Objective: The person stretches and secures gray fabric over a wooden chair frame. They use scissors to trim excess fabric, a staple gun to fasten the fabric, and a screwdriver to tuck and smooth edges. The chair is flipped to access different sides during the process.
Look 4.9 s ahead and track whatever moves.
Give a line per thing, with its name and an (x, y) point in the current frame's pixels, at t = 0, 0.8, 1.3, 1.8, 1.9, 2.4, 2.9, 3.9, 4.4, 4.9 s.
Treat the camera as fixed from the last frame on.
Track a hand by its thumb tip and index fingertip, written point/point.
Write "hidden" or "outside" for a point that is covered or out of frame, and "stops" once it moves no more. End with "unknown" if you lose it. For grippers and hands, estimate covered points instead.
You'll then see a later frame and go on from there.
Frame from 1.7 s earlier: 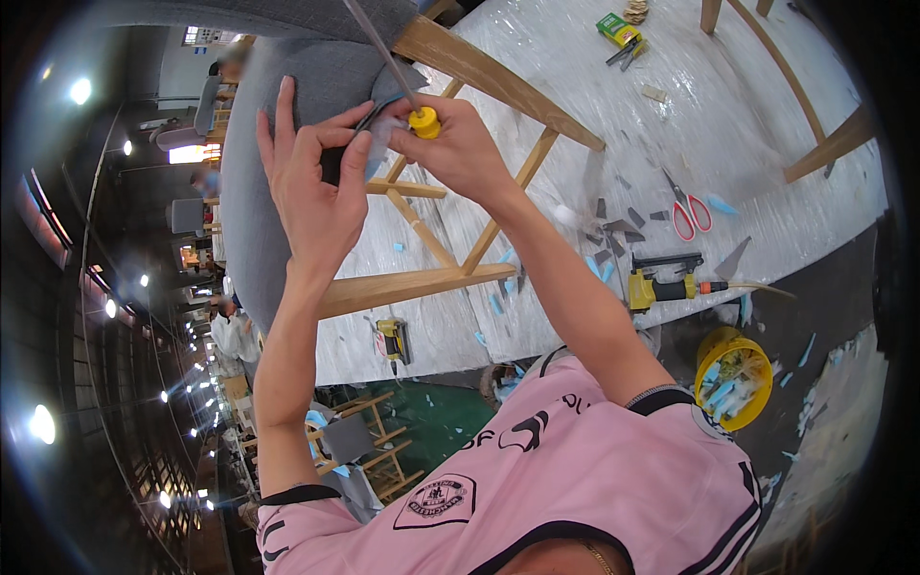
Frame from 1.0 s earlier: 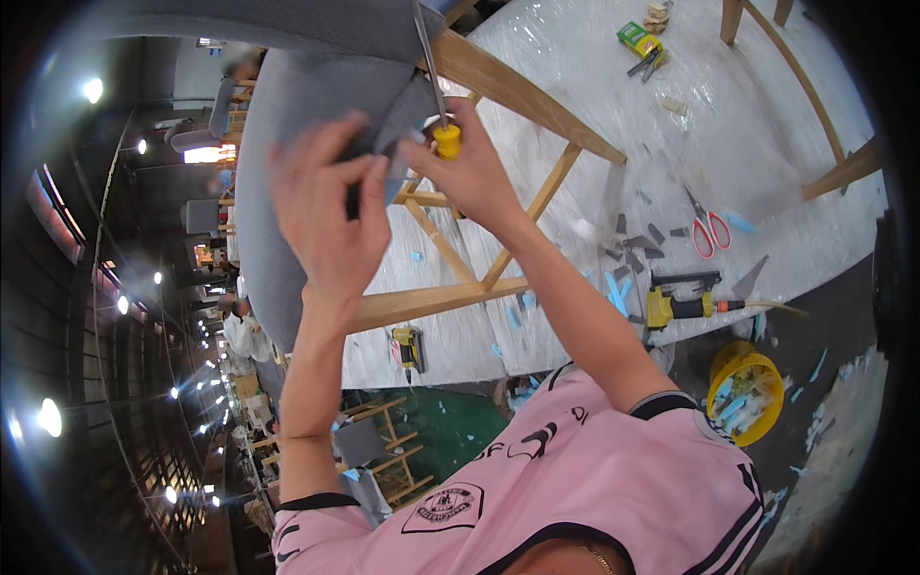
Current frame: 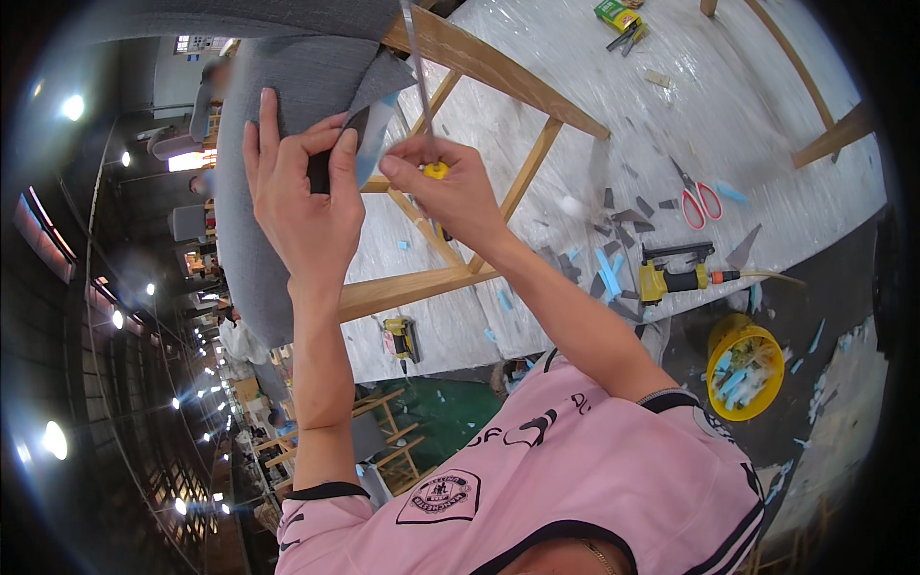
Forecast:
yellow-handled screwdriver: (434, 158) (463, 212) (439, 206) (393, 205) (383, 207) (404, 213) (418, 204) (394, 221) (392, 239) (399, 243)
gray seat fabric: (287, 129) (293, 129) (290, 139) (305, 132) (302, 129) (310, 130) (313, 133) (309, 127) stops
left hand: (348, 135)/(337, 145) (354, 134)/(343, 144) (381, 146)/(373, 155) (369, 141)/(349, 88) (334, 130)/(248, 35) (351, 136)/(252, 46) (353, 134)/(257, 45) (334, 111)/(262, 31) unknown
right hand: (388, 174)/(393, 170) (467, 212)/(463, 227) (445, 206)/(439, 224) (396, 205)/(383, 220) (385, 204)/(373, 221) (399, 178)/(388, 199) (413, 175)/(402, 196) (390, 184)/(378, 211) (386, 187)/(375, 216) (394, 187)/(380, 213)

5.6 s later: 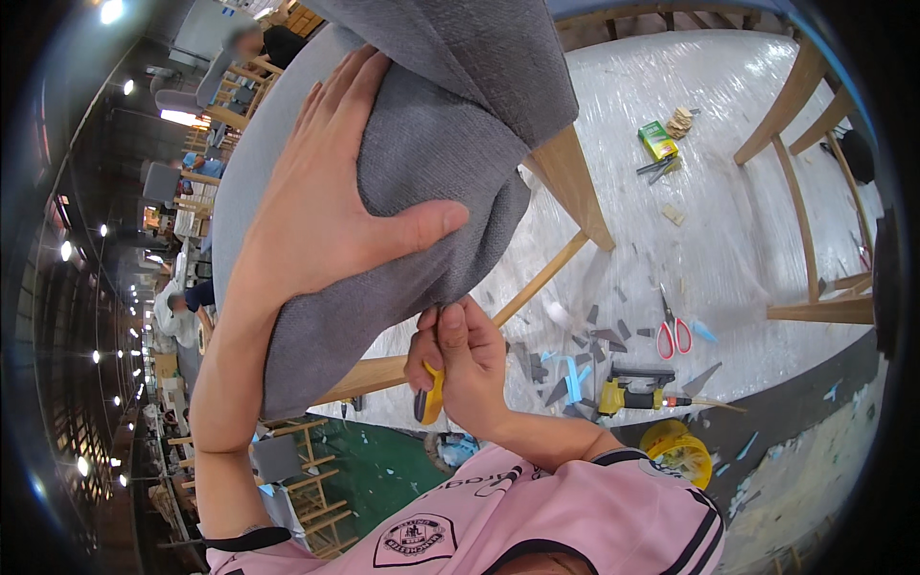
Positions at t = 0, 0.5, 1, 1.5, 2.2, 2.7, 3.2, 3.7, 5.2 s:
yellow-handled screwdriver: (434, 367) (450, 360) (441, 362) (524, 378) (553, 382) (607, 390) (618, 381) (591, 337) (503, 230)
gray seat fabric: (381, 198) (374, 201) (369, 193) (361, 219) (342, 226) (342, 226) (342, 226) (342, 226) (346, 196)
white stuffing wad: (556, 312) (556, 312) (556, 312) (556, 312) (556, 312) (556, 312) (566, 318) (564, 368) hidden
left hand: (435, 212)/(374, 53) (436, 221)/(376, 53) (434, 223)/(366, 59) (437, 177)/(358, 70) (548, 363)/(565, 311) (527, 399)/(523, 386) (560, 318)/(558, 314) (556, 349)/(561, 326) (467, 263)/(472, 249)
right hand: (453, 310)/(421, 330) (463, 310)/(433, 327) (451, 312)/(419, 329) (510, 384)/(520, 388) (545, 377)/(551, 373) (592, 388)/(592, 389) (600, 373)/(601, 375) (571, 337)/(574, 348) (454, 224)/(476, 208)

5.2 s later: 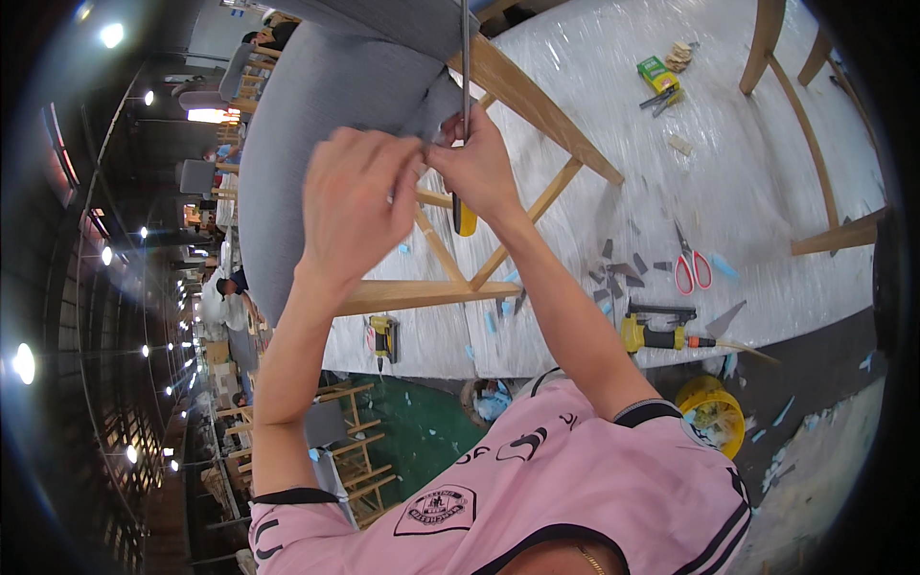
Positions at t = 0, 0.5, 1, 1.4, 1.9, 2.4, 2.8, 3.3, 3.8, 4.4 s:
yellow-handled screwdriver: (464, 144) (491, 214) (431, 253) (436, 215) (459, 184) (426, 233) (455, 260) (538, 205) (457, 149) (458, 216)
white stuffing wad: hidden hidden hidden hidden hidden hidden (281, 118) (492, 187) hidden hidden
left hand: (411, 158)/(411, 146) (393, 152)/(393, 139) (424, 178)/(425, 158) (387, 159)/(306, 59) (385, 155)/(305, 61) (384, 159)/(305, 59) (286, 119)/(269, 79) (445, 204)/(433, 153) (422, 148)/(404, 138) (420, 148)/(405, 141)
right hand: (417, 142)/(441, 130) (492, 218)/(485, 226) (425, 194)/(403, 218) (432, 176)/(417, 206) (447, 176)/(442, 197) (424, 186)/(408, 228) (447, 261)/(443, 276) (496, 190)/(492, 187) (415, 128)/(428, 113) (459, 220)/(443, 234)

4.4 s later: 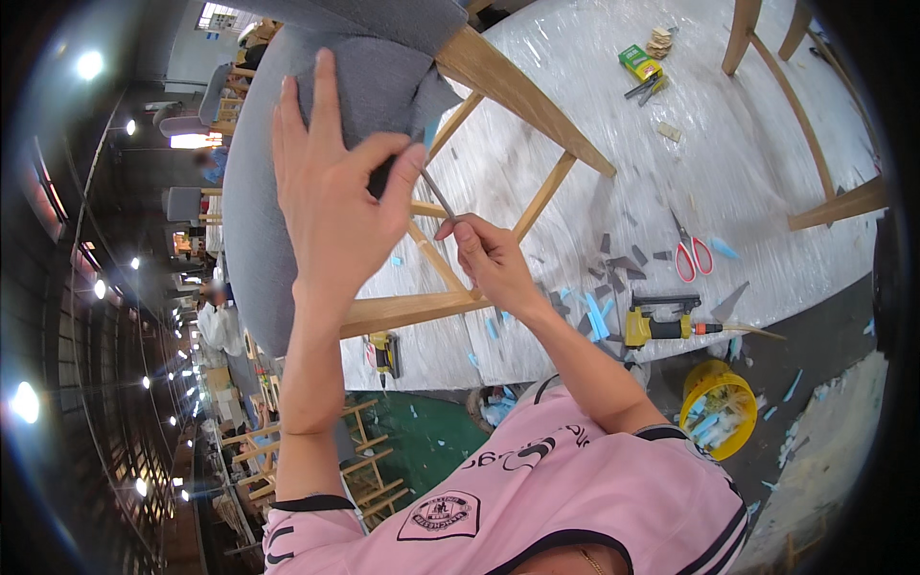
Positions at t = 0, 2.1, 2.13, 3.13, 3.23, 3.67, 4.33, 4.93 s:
yellow-handled screwdriver: (454, 221) hidden hidden outside outside outside (177, 104) (256, 17)
gray seat fabric: (309, 151) (311, 149) (310, 151) (227, 93) (224, 96) (208, 132) (224, 139) (216, 148)
left hand: (413, 151)/(395, 145) (439, 181)/(424, 182) (440, 183)/(425, 182) (278, 85)/(221, 76) (285, 95)/(222, 73) (258, 146)/(206, 103) (276, 114)/(221, 75) (271, 119)/(216, 83)
right hand: (457, 226)/(440, 241) (437, 184)/(431, 206) (437, 186)/(432, 208) outside outside outside (217, 75)/(198, 54) (279, 37)/outside

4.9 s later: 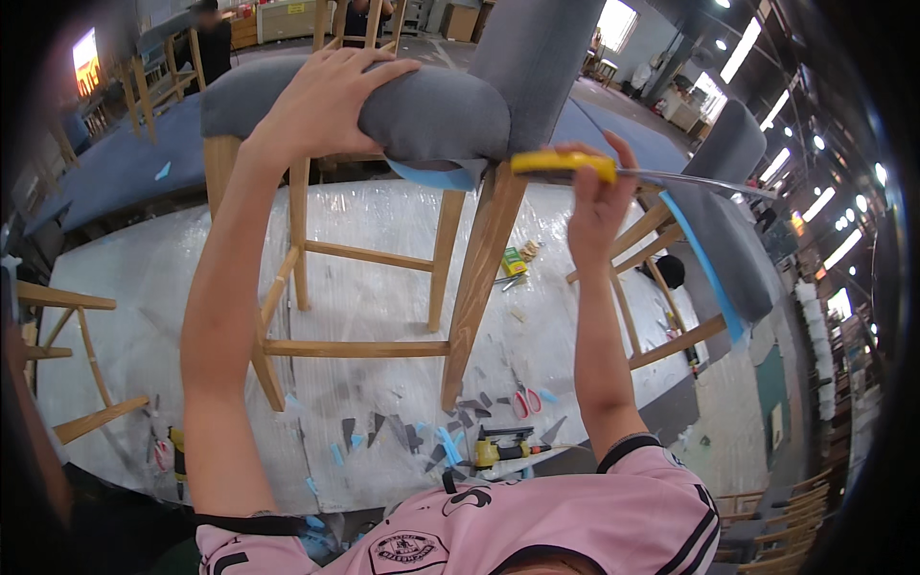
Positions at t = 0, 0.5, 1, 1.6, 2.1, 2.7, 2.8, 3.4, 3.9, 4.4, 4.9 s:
yellow-handled screwdriver: (618, 171) (595, 318) (565, 359) (509, 301) (507, 300) (548, 257) (579, 224) (522, 370) (396, 431) stops
gray seat fabric: (377, 108) (385, 144) (365, 153) (337, 149) (336, 145) (330, 168) (339, 168) (378, 176) (398, 176) (369, 196) (341, 182)
left hand: (368, 135)/(413, 60) (363, 185)/(420, 93) (384, 96)/(352, 60) (381, 60)/(353, 62) (391, 66)/(354, 72) (387, 75)/(343, 72) (400, 91)/(349, 70) (405, 194)/(398, 79) (385, 250)/(424, 112) (361, 287)/(375, 260) (262, 333)/(186, 324)
right hand: (584, 170)/(601, 139) (583, 340)/(586, 301) (568, 386)/(565, 346) (520, 329)/(510, 290) (553, 297)/(512, 287) (573, 269)/(550, 241) (600, 232)/(575, 199) (542, 368)/(520, 363) (417, 320)/(402, 329) (457, 231)/(439, 264) (459, 232)/(451, 270)

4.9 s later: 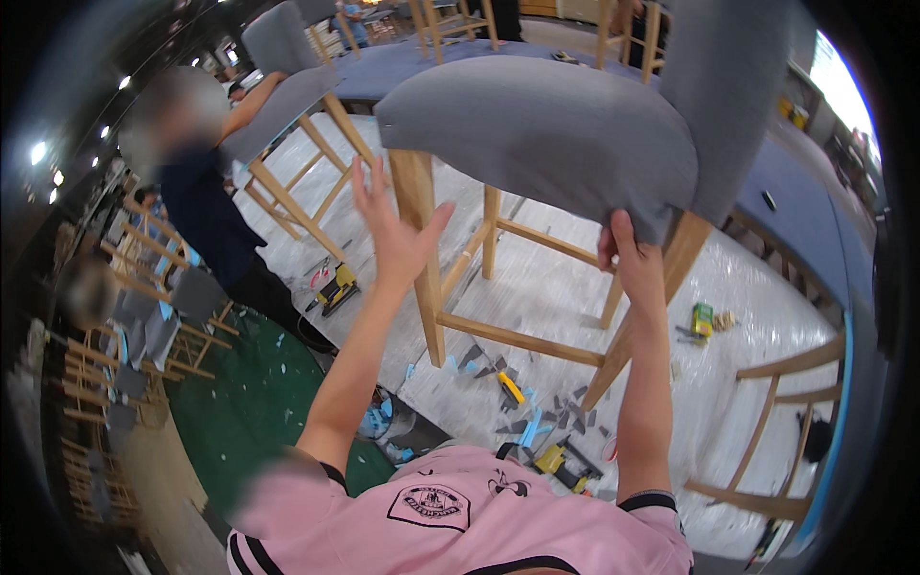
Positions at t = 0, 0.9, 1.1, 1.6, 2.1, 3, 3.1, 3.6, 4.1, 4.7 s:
gray seat fabric: (539, 129) (561, 144) (567, 155) (581, 144) (542, 148) (541, 165) (552, 166) (562, 148) (568, 170) (507, 132)
left hand: (439, 201)/(390, 160) (590, 88)/outside (638, 128)/(629, 80) (610, 142)/(613, 73) (608, 174)/(629, 121) (643, 124)/(637, 64) (639, 143)/(644, 82) (624, 124)/(607, 34) (583, 217)/(644, 155) (596, 193)/(641, 130)
right hand: (617, 207)/(604, 242) (608, 215)/(608, 252) (611, 209)/(608, 247) (614, 206)/(607, 243) (614, 217)/(604, 246) (598, 208)/(591, 236) (601, 202)/(595, 231) (590, 198)/(584, 226) (577, 311)/(566, 320) (577, 463)/(567, 465)

